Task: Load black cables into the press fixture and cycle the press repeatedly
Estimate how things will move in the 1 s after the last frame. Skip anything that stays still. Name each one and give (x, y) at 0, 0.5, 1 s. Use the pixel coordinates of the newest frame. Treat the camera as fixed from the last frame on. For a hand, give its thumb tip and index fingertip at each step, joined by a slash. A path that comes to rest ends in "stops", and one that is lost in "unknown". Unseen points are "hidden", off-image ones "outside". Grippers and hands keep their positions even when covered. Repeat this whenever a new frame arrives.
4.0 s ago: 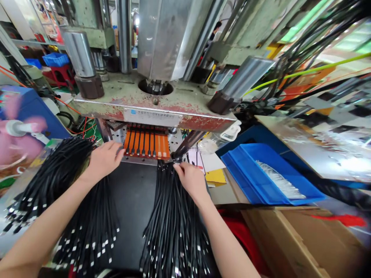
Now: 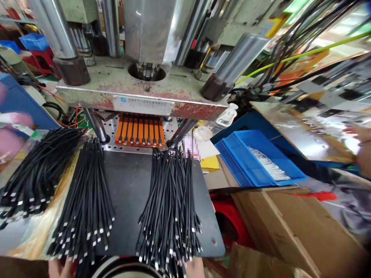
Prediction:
right hand: (176, 247)/(180, 232) (182, 256)/(186, 232) (223, 203)/(220, 202)

